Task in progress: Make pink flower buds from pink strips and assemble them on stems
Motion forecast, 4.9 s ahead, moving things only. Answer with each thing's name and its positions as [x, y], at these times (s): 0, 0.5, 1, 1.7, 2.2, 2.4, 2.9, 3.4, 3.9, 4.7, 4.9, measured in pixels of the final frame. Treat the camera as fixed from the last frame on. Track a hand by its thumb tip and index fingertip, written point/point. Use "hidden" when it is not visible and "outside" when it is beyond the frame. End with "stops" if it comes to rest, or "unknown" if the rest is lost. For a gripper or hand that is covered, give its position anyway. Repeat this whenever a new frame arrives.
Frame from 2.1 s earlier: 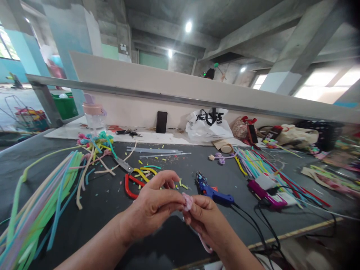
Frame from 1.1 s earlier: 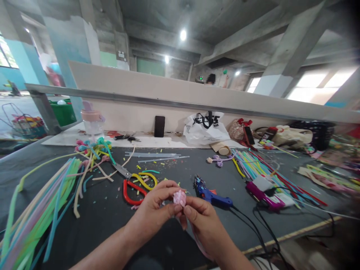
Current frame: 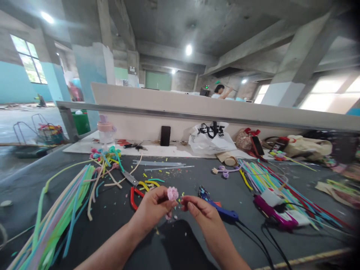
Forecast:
pink pipe-cleaner flower with stem: [173, 194] [186, 207] [185, 206] [186, 205] [181, 196] [181, 190] [185, 205] stops
left hand: [179, 202]/[173, 204] [183, 214]/[181, 216] [179, 209]/[182, 209] [177, 210]/[181, 211] [181, 198]/[180, 202] [180, 196]/[181, 198] [180, 204]/[180, 217] [182, 208]/[179, 222] [182, 209]/[179, 222] [184, 209]/[179, 225] [186, 210]/[181, 225]
right hand: [187, 204]/[182, 199] [186, 210]/[183, 201] [185, 208]/[183, 200] [183, 208]/[181, 202] [204, 191]/[200, 185] [200, 197]/[195, 189] [187, 208]/[183, 198] [185, 206]/[181, 201] [184, 208]/[181, 203] [184, 209]/[181, 206] [184, 211]/[181, 205]

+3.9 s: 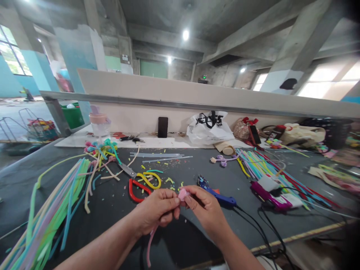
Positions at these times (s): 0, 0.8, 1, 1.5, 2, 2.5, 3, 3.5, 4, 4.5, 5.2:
pink pipe-cleaner flower with stem: [183, 195] [184, 195] [184, 196] [180, 199] [177, 197] [179, 196] [178, 195] [179, 196] [180, 199] [179, 198] [181, 204]
left hand: [182, 198]/[180, 210] [185, 198]/[180, 213] [187, 199]/[181, 213] [177, 199]/[184, 208] [178, 198]/[175, 203] [177, 199]/[178, 203] [177, 197]/[177, 202] [176, 195]/[175, 205] [179, 198]/[176, 208] [177, 197]/[174, 206] [179, 203]/[177, 212]
right hand: [185, 197]/[181, 192] [184, 198]/[181, 195] [184, 200]/[181, 194] [217, 183]/[213, 172] [213, 187]/[206, 180] [198, 210]/[187, 196] [199, 214]/[186, 200] [200, 213]/[187, 204] [197, 211]/[186, 200] [200, 213]/[187, 205] [202, 212]/[191, 208]

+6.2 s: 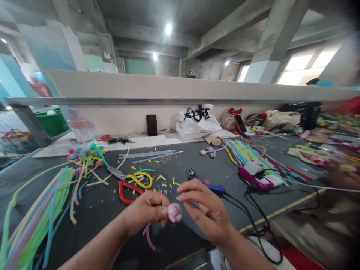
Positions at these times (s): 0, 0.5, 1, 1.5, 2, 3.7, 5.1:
pink pipe-cleaner flower with stem: [174, 213] [176, 232] [178, 223] [161, 187] [156, 180] [147, 172] [151, 178]
scissors with red and yellow handles: [129, 182] [129, 182] [129, 182] [129, 182] [129, 182] [176, 186] [175, 195]
left hand: [171, 210]/[168, 219] [173, 228]/[169, 237] [174, 224]/[171, 232] [158, 190]/[161, 200] [154, 182]/[157, 191] [146, 176]/[146, 176] [152, 180]/[151, 180]
right hand: [187, 206]/[180, 203] [176, 229]/[173, 229] [180, 212]/[174, 214] [194, 180]/[187, 181] [223, 160]/[218, 169] [173, 201]/[165, 175] [180, 202]/[169, 184]

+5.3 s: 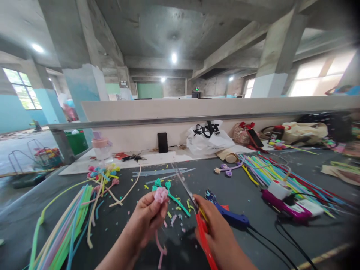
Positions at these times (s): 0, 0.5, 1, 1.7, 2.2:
pink pipe-cleaner flower with stem: [161, 196] [165, 199] [192, 222] [186, 220] [170, 196]
scissors with red and yellow handles: [198, 212] [178, 232] [186, 245] stops
left hand: [161, 197]/[164, 202] [163, 202]/[169, 214] [183, 220]/[188, 237] [188, 230]/[184, 234] [166, 201]/[162, 209]
right hand: [196, 223]/[188, 199] [185, 232]/[178, 214] [193, 223]/[187, 213] [190, 214]/[190, 211] [202, 203]/[199, 192]

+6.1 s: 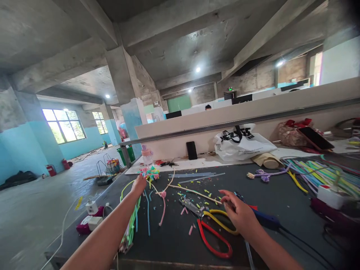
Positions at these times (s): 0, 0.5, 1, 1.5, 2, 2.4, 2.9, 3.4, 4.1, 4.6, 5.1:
pink pipe-cleaner flower with stem: [163, 195] [163, 195] [163, 195] [163, 195] [184, 176] [183, 171] [191, 170] [191, 183] [185, 199] [187, 202] [190, 203]
pink pipe-cleaner flower with stem: hidden hidden [179, 181] [186, 178] [188, 174] [182, 171] [178, 173] [176, 175] hidden hidden [184, 194]
pink pipe-cleaner flower with stem: hidden hidden [178, 185] [189, 180] [199, 176] [203, 170] [207, 158] [204, 170] [200, 196] stops
right hand: [225, 203]/[219, 194] [224, 204]/[216, 195] [218, 207]/[208, 200] [206, 207]/[202, 204] [181, 179]/[181, 181] [178, 175]/[178, 175] [182, 175]/[181, 173] [177, 187]/[177, 191] [170, 199]/[172, 200] [153, 214]/[163, 229] [124, 262]/[116, 265]

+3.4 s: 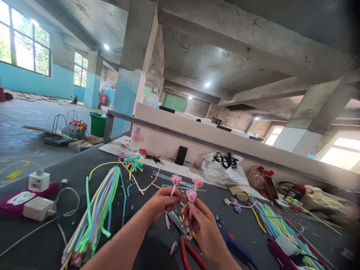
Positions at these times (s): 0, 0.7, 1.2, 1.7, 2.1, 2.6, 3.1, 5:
pink pipe-cleaner flower with stem: [191, 196] [171, 207] [173, 210] stops
pink pipe-cleaner flower with stem: [176, 181] hidden hidden [171, 200] stops
pink pipe-cleaner flower with stem: [197, 183] [182, 205] [185, 209] stops
left hand: [180, 199]/[182, 199] [165, 195]/[164, 193] [167, 195]/[167, 195] [162, 184]/[165, 183] [165, 184]/[169, 180] [181, 222]/[189, 217] outside/[95, 266] [73, 240]/[70, 250]
right hand: [189, 202]/[186, 206] [170, 209]/[169, 210] [149, 226]/[157, 248] outside [108, 250]/[92, 245] [94, 237]/[86, 234] [110, 235]/[97, 229] [89, 238]/[93, 227]

